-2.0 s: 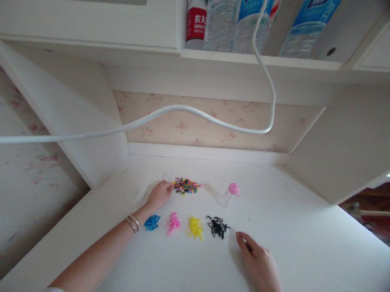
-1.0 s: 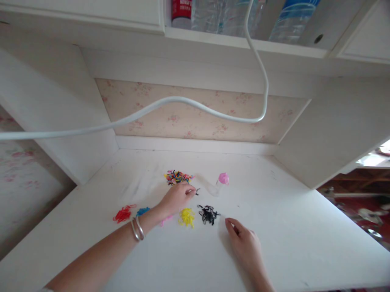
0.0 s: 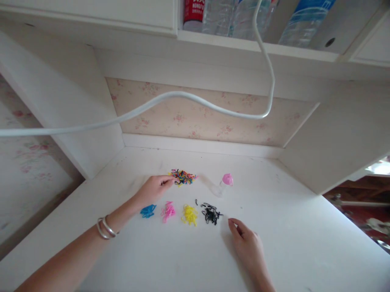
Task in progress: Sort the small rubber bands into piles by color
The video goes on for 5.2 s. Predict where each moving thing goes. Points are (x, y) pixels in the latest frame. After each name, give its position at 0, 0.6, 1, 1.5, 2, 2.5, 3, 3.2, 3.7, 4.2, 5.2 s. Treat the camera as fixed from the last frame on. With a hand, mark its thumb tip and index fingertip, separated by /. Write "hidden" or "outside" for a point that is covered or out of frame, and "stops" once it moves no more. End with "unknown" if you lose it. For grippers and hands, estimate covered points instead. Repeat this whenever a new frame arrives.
black rubber band: hidden hidden hidden (185, 185) (182, 184) (193, 204) (205, 203) stops
left hand: (173, 181)/(177, 182) (92, 227)/(95, 225) (102, 232)/(106, 228) (104, 234)/(108, 229) (104, 234)/(108, 230) (104, 235)/(109, 230) (110, 227)/(113, 225) (143, 215)/(147, 215) (188, 186)/(185, 188) (187, 183)/(184, 185) (190, 180)/(187, 182)
right hand: (231, 222)/(227, 223) (197, 201)/(197, 199) (201, 202)/(199, 204) (181, 189)/(184, 190) (179, 185)/(182, 188) (192, 205)/(193, 215) (228, 216)/(225, 218) (234, 219)/(231, 220) stops

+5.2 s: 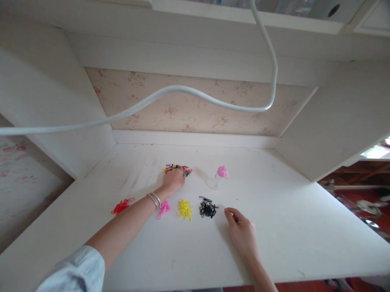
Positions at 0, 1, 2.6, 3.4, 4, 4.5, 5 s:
pink rubber band: hidden hidden hidden hidden (190, 173) (175, 185) (163, 201)
left hand: (185, 174)/(183, 177) (180, 177)/(180, 179) (158, 193)/(158, 197) (97, 227)/(102, 226) (94, 226)/(101, 224) (96, 227)/(103, 225) (98, 226)/(104, 225)
right hand: (228, 210)/(224, 213) (228, 210)/(224, 212) (226, 214)/(223, 215) (203, 202)/(204, 203) (191, 175)/(195, 172) (180, 187)/(181, 189) (166, 202)/(170, 211)

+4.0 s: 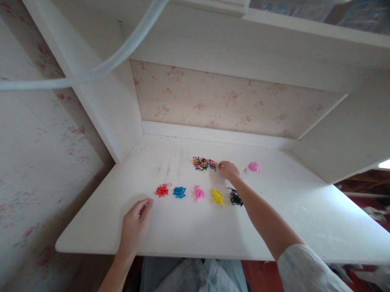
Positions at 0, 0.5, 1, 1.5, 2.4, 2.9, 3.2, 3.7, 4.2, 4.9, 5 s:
pink rubber band: (218, 166) (210, 175) (202, 188) hidden hidden hidden hidden hidden hidden hidden hidden
yellow rubber band: hidden hidden hidden hidden (205, 170) (212, 172) (224, 192) hidden hidden hidden hidden
left hand: (151, 202)/(152, 202) (153, 203)/(154, 203) (154, 203)/(155, 203) (155, 204)/(156, 204) (206, 173)/(204, 174) (212, 174)/(212, 177) (223, 189)/(221, 195) (177, 203)/(176, 205) (169, 208)/(169, 207) stops
right hand: (219, 167)/(221, 166) (216, 177)/(215, 179) (206, 189)/(208, 197) (216, 193)/(213, 198) (258, 215)/(252, 215) (258, 214)/(251, 215) (258, 215)/(251, 216) (250, 214)/(245, 216) (222, 172)/(221, 170) (217, 169)/(220, 168) (218, 168)/(220, 168)

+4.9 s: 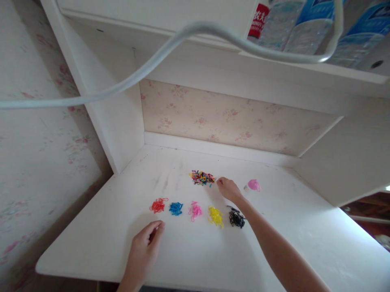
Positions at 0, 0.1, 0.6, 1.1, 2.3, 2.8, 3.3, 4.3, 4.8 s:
yellow rubber band: (217, 181) (217, 182) (219, 210) hidden hidden hidden hidden hidden hidden
pink rubber band: hidden hidden hidden hidden (206, 180) (212, 198) hidden hidden hidden
left hand: (164, 225)/(165, 225) (164, 226)/(165, 225) (166, 227)/(166, 225) (177, 222)/(177, 222) (207, 179)/(205, 182) (216, 197)/(212, 199) (203, 229)/(201, 229) (147, 225)/(141, 243) (149, 224)/(143, 242)
right hand: (216, 184)/(219, 183) (217, 184)/(220, 183) (225, 210)/(221, 214) (253, 239)/(248, 239) (255, 246)/(244, 243) (250, 249)/(242, 244) (246, 249)/(240, 245) (208, 178)/(206, 178) (202, 177)/(204, 176)

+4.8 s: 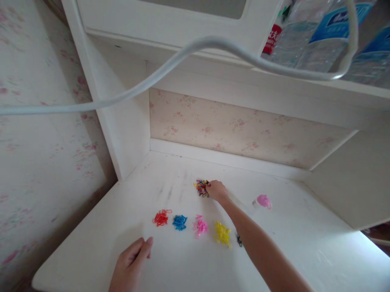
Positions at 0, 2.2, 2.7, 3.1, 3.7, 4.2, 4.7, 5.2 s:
yellow rubber band: hidden (197, 186) (198, 184) (193, 183) (190, 185) (205, 188) (231, 230) hidden
left hand: (151, 243)/(143, 262) (195, 188)/(194, 186) (199, 185)/(197, 186) (194, 182)/(191, 184) (192, 186)/(189, 184) (209, 187)/(205, 190) (232, 226)/(229, 233) (205, 238)/(198, 244)
right hand: (207, 189)/(209, 188) (270, 273)/(260, 272) (269, 271)/(260, 271) (268, 270)/(258, 269) (265, 269)/(257, 269) (266, 269)/(258, 268) (267, 270)/(258, 268) (265, 273)/(256, 270)

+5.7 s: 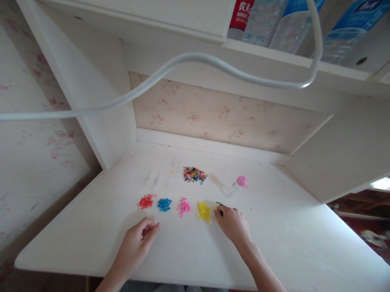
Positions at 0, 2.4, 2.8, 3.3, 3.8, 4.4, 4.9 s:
yellow rubber band: (172, 172) (174, 171) (202, 202) hidden hidden hidden hidden
black rubber band: hidden hidden hidden hidden hidden (192, 178) (223, 208)
left hand: (159, 226)/(149, 238) (151, 221)/(143, 233) (151, 223)/(143, 234) (156, 225)/(148, 235) (184, 195)/(182, 197) (192, 180)/(191, 180) (222, 208)/(220, 211)
right hand: (218, 211)/(218, 215) (171, 175)/(176, 171) (203, 198)/(202, 202) (213, 210)/(211, 213) (228, 244)/(222, 240) (228, 242)/(220, 238) (226, 242)/(219, 238)

